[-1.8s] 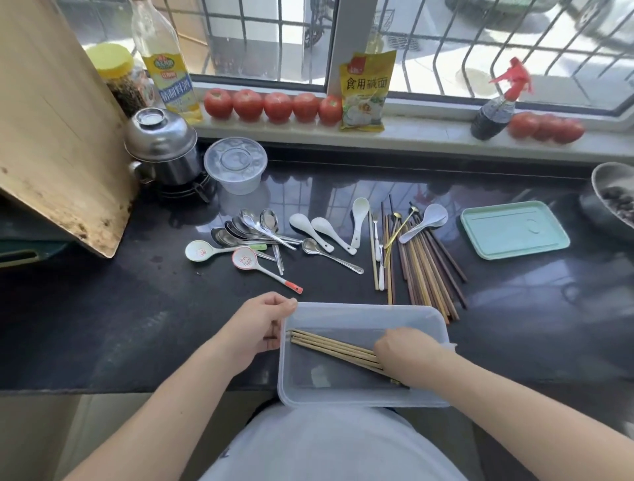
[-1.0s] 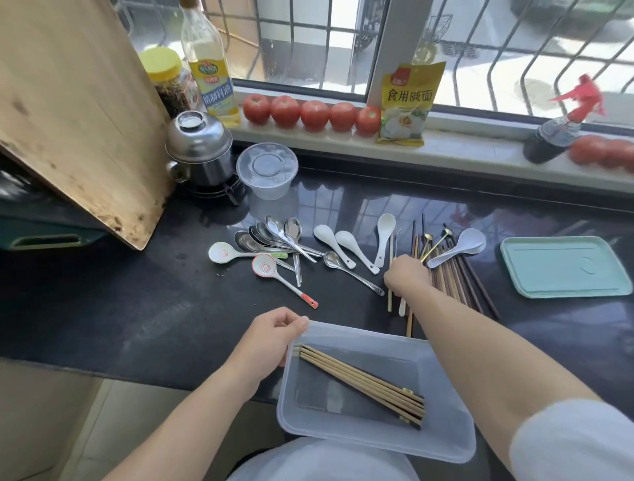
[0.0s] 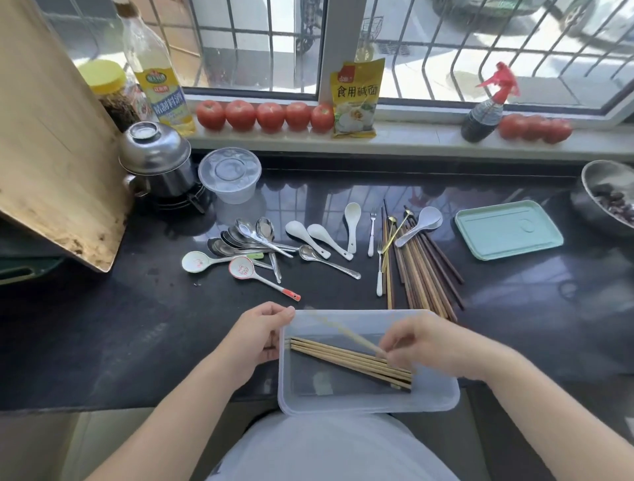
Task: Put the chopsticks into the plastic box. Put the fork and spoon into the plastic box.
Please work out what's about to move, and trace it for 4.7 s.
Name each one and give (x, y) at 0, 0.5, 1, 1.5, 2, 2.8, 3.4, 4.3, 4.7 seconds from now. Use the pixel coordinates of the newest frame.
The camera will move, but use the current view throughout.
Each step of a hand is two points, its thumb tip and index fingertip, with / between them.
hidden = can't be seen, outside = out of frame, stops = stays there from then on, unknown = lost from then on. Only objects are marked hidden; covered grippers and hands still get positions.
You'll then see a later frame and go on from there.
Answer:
clear plastic box: (367, 361) (366, 362) (366, 362) (369, 362) (365, 359) (367, 361) (366, 364) (329, 339) (329, 339)
light wooden chopstick: (353, 335) (347, 356) hidden hidden hidden hidden hidden hidden hidden
small white-handled fork: (372, 235) (372, 235) (372, 235) (370, 231) (368, 368) (277, 369) stops
small white-handled fork: (379, 274) (379, 274) (379, 274) (379, 274) (379, 274) (380, 273) (380, 273) (367, 281) (311, 363)
left hand: (298, 311)/(293, 321) (298, 311)/(292, 322) (292, 310)/(290, 328) (291, 312)/(293, 327) (289, 312)/(291, 327) (291, 311)/(293, 329) (291, 311)/(293, 330) (259, 288)/(267, 297) (258, 289)/(267, 297)
right hand: (392, 359)/(387, 362) (389, 364)/(384, 371) (347, 324)/(355, 339) (372, 242)/(374, 242) (370, 362)/(383, 369) (377, 271)/(382, 273) (388, 274)/(388, 268) (368, 280)/(356, 278) (322, 364)/(318, 366)

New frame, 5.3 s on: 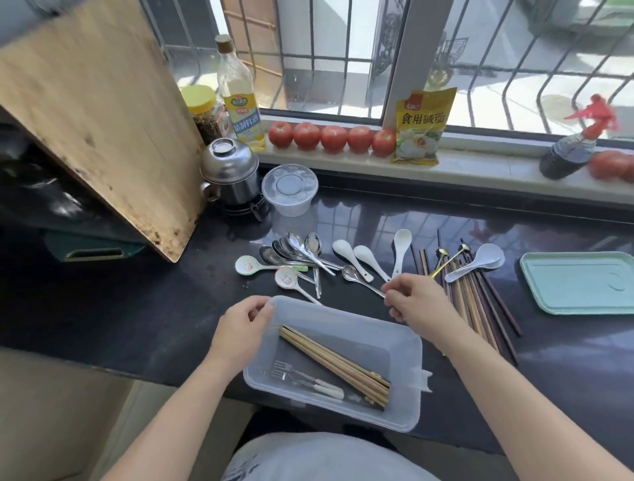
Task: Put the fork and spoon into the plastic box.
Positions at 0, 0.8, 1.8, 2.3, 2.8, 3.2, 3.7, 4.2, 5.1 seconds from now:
clear plastic box: (337, 362) (313, 353) (320, 350) (315, 349) (319, 350) stops
long metal spoon: (368, 284) (363, 283) (318, 335) (315, 328) stops
white ceramic soup spoon: (351, 258) (351, 258) (351, 258) (351, 258) (348, 254) (352, 249) (285, 370) (294, 366) (294, 366)
white ceramic soup spoon: (371, 262) (371, 262) (371, 262) (371, 262) (371, 262) (371, 262) (371, 262) (372, 256) (314, 339)
left hand: (271, 300)/(277, 303) (251, 305)/(261, 308) (250, 303)/(260, 312) (248, 304)/(251, 313) stops
right hand: (393, 294)/(384, 295) (372, 288)/(375, 285) (333, 336)/(336, 347) (307, 274)/(310, 277) (365, 272)/(364, 267) (357, 268)/(361, 267) (315, 363)/(320, 372) (372, 259)/(368, 266) (323, 346)/(333, 354)

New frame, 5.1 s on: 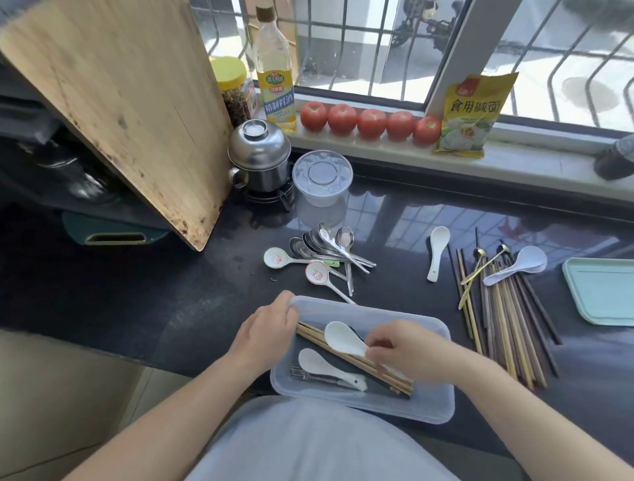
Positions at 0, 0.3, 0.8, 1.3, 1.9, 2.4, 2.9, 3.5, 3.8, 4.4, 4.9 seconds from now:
clear plastic box: (364, 358) (363, 358) (363, 359) (363, 359) (365, 358) (365, 358) (365, 359) (366, 359) (365, 358) (364, 358) (347, 355)
white ceramic soup spoon: (355, 344) (331, 359) (325, 365) stops
white ceramic soup spoon: (437, 251) (437, 251) (437, 251) (438, 246) (425, 266) (418, 235) (327, 359) stops
white ceramic soup spoon: hidden hidden hidden hidden hidden (429, 271) (429, 271) (426, 265) (416, 242) (323, 361) (317, 356)
right hand: (371, 357)/(382, 366) (349, 365)/(354, 364) (373, 308)/(373, 316) (432, 266)/(443, 261) (428, 285)/(436, 289) (430, 254)/(425, 263) (358, 359)/(352, 354) (424, 272)/(438, 271) (419, 256)/(423, 257) (349, 360)/(348, 359) (376, 270)/(373, 277)

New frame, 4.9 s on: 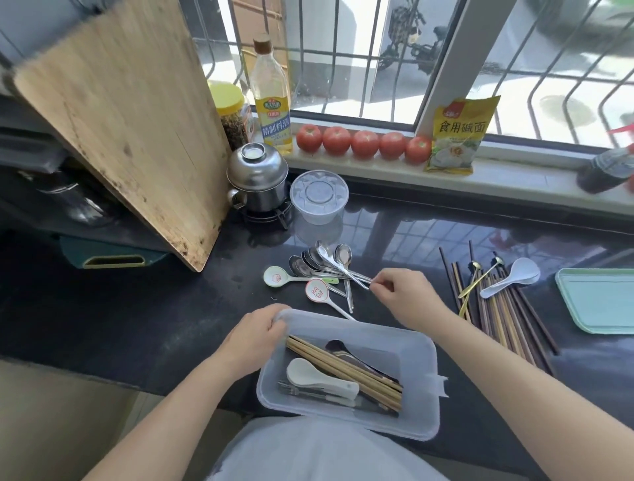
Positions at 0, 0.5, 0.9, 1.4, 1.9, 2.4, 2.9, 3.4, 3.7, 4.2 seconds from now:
metal spoon: (341, 266) (336, 263) (337, 245) (345, 357) (337, 355) (343, 347) hidden hidden hidden hidden
metal spoon: hidden hidden hidden (337, 268) (337, 268) (337, 268) (335, 266) (351, 261) (347, 275) (349, 353)
right hand: (376, 285)/(373, 293) (369, 280)/(364, 278) (371, 260)/(369, 266) (412, 398)/(400, 393) (387, 368)/(383, 377) (373, 366)/(379, 377) (362, 278)/(363, 275) (363, 272)/(368, 277) (374, 306)/(384, 309) (392, 369)/(383, 369)

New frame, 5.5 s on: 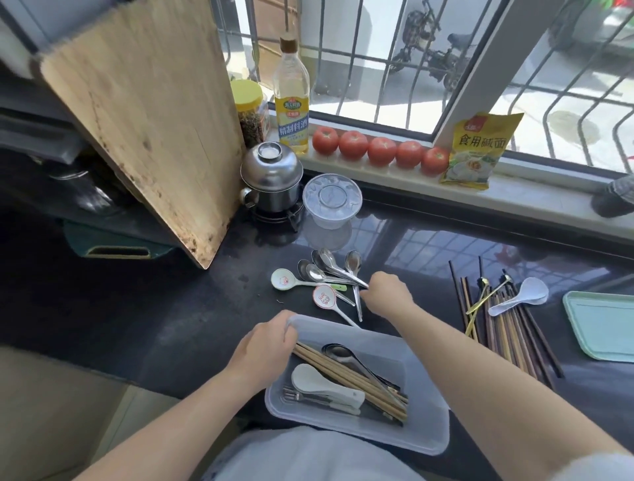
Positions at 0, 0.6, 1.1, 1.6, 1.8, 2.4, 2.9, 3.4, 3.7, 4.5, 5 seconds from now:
metal spoon: (347, 274) (346, 275) (355, 377) (358, 368) hidden hidden hidden hidden hidden hidden hidden
metal spoon: hidden (346, 275) (346, 275) (346, 275) (346, 275) (342, 273) (357, 366) (362, 374) (362, 374) hidden hidden
metal spoon: hidden hidden (338, 279) (338, 279) (338, 279) (338, 279) (338, 279) (338, 279) (340, 276) (350, 374) (355, 368)
left hand: (286, 323)/(295, 324) (285, 323)/(294, 326) (286, 327)/(297, 336) (286, 326)/(293, 336) (286, 324)/(292, 332) (284, 323)/(289, 326) (284, 327)/(289, 335) (284, 325)/(291, 332) (283, 325)/(291, 326) (284, 325)/(291, 334) (287, 324)/(292, 334)
right hand: (368, 289)/(372, 292) (373, 288)/(378, 291) (410, 400)/(406, 404) (404, 400)/(396, 401) (363, 348)/(377, 365) (366, 287)/(363, 286) (408, 401)/(397, 403) (366, 354)/(379, 367) (371, 279)/(371, 273) (392, 416)/(395, 421) (399, 400)/(393, 408)

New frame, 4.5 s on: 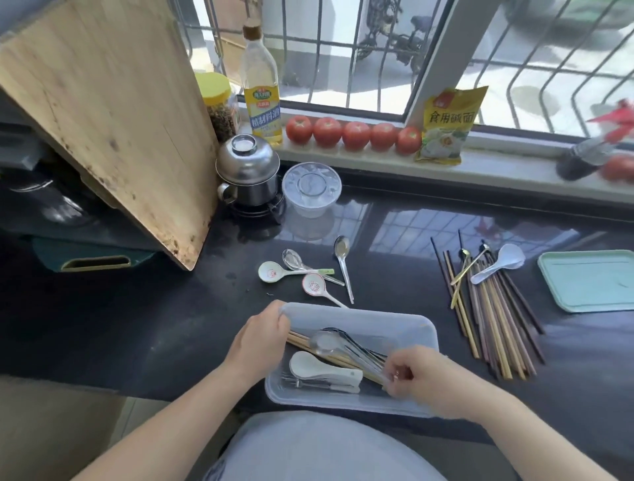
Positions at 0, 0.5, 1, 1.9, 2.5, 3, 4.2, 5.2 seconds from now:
metal spoon: (344, 267) (344, 267) (345, 267) (352, 347) (356, 343) (358, 359) hidden hidden
metal spoon: (310, 270) (310, 270) (310, 270) (310, 270) (310, 270) (310, 270) (352, 353) (362, 357)
right hand: (391, 387)/(393, 391) (396, 373)/(391, 380) (342, 257)/(351, 264) (375, 353)/(375, 363) (380, 360)/(381, 357) (363, 304)/(375, 316) (359, 341)/(359, 347) (339, 295)/(342, 294)

